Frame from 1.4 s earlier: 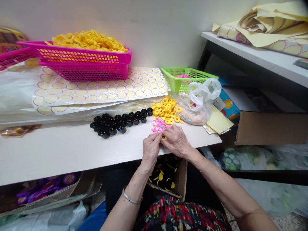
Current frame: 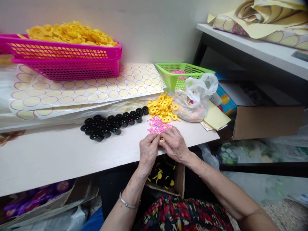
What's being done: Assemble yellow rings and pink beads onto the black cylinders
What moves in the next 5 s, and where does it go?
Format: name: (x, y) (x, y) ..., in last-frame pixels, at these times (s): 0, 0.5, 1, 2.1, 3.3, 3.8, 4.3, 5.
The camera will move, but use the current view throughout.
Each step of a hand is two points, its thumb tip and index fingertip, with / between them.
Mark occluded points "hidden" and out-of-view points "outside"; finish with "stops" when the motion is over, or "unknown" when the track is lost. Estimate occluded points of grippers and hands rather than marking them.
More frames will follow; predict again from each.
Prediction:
black cylinder: (161, 141) (162, 140) (162, 142) (171, 160) (175, 175) (173, 173) hidden hidden
yellow ring with tab: (162, 139) (163, 137) (162, 140) (171, 157) (175, 172) (173, 171) hidden hidden
left hand: (161, 137)/(162, 136) (162, 136)/(163, 135) (162, 134)/(162, 136) (173, 161)/(176, 156) (178, 177)/(182, 175) (174, 175)/(179, 173) (129, 143)/(128, 141) (139, 119)/(135, 118)
right hand: (160, 142)/(159, 139) (164, 141)/(165, 134) unknown

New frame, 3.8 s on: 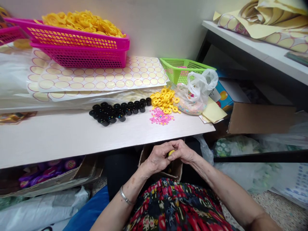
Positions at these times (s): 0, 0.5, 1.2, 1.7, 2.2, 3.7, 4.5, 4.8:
black cylinder: (142, 109) (142, 109) (143, 108) (143, 107) (144, 113) (157, 129) stops
left hand: (172, 157)/(176, 155) (133, 128)/(132, 127) (142, 108)/(138, 107) (144, 109)/(141, 107) (145, 115)/(144, 112) (158, 132)/(157, 125) (157, 132)/(160, 127) (158, 131)/(159, 128)
right hand: (169, 161)/(165, 153) (154, 158)/(155, 154) (172, 116)/(171, 116) (165, 117)/(164, 118) (163, 120)/(162, 123) (173, 125)/(172, 128) (160, 127)/(157, 130) (159, 129)/(155, 130)

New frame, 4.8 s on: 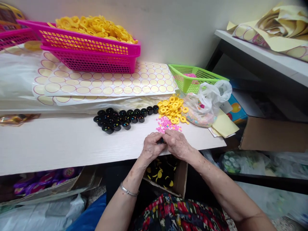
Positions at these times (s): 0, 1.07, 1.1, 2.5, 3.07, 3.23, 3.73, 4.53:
yellow ring with tab: hidden (173, 117) (173, 117) (166, 139) (165, 140) stops
left hand: (166, 143)/(167, 140) (168, 145)/(164, 133) (168, 144)/(164, 133) (166, 134)/(164, 138) (166, 134)/(163, 138) (167, 134)/(163, 138) (165, 134)/(161, 140) (169, 147)/(167, 140)
right hand: (168, 141)/(163, 141) (175, 120)/(174, 123) (175, 120)/(174, 123) (167, 143)/(163, 139) (167, 136)/(163, 137) (166, 134)/(164, 138) (165, 133)/(164, 138) (167, 138)/(168, 142)

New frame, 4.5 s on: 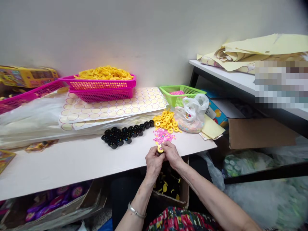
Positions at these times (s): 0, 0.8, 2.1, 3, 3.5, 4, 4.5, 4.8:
black cylinder: (159, 152) (174, 174) hidden hidden hidden hidden hidden hidden
black cylinder: (128, 140) (128, 140) (128, 140) (128, 140) (128, 140) (131, 141) (154, 145) (155, 146)
yellow ring with tab: (160, 149) (175, 172) hidden hidden hidden hidden hidden hidden
yellow ring with tab: hidden hidden hidden hidden hidden hidden (170, 130) (174, 141)
small cardboard box of assembled pieces: (169, 185) (169, 185) (167, 183) (157, 185) (159, 181) stops
left hand: (164, 152)/(162, 147) (180, 181)/(181, 171) (150, 172)/(149, 171) (142, 171)/(141, 172) (130, 143)/(128, 146) (135, 140)/(132, 142) (156, 147)/(155, 144) (156, 148)/(155, 144)
right hand: (161, 144)/(163, 148) (179, 178)/(168, 165) (171, 178)/(166, 174) (174, 172)/(174, 163) (182, 137)/(179, 136) (175, 129)/(175, 131) (172, 133)/(171, 128) (175, 141)/(173, 140)

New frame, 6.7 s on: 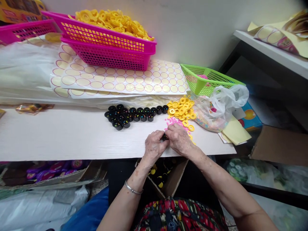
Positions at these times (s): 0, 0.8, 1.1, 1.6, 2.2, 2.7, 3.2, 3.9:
yellow ring with tab: (190, 137) (189, 135) (178, 134) (168, 134) (169, 135) (168, 138) (168, 133) (167, 134)
left hand: (166, 140)/(167, 138) (169, 140)/(167, 136) (162, 142)/(166, 133) (165, 131)/(166, 133) (168, 132)/(169, 135) (167, 132)/(168, 134) (168, 129)/(168, 134) (171, 146)/(172, 134)
right hand: (169, 135)/(167, 139) (189, 139)/(192, 138) (178, 137)/(179, 135) (168, 137)/(169, 136) (166, 138)/(168, 136) (168, 131)/(168, 135) (167, 134)/(166, 134) (165, 134)/(166, 134)

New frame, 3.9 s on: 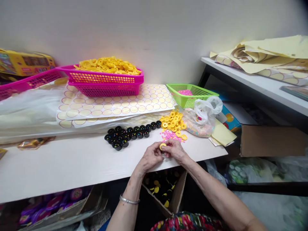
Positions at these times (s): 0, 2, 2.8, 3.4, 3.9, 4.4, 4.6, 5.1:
black cylinder: (162, 150) (166, 187) hidden hidden hidden hidden hidden hidden
black cylinder: (125, 144) (125, 144) (126, 143) (157, 151) stops
yellow ring with tab: (163, 147) (168, 185) hidden hidden hidden hidden hidden hidden
left hand: (167, 157)/(167, 146) (162, 184)/(167, 182) (130, 143)/(126, 144) (160, 153)/(157, 148) (162, 154)/(159, 148) stops

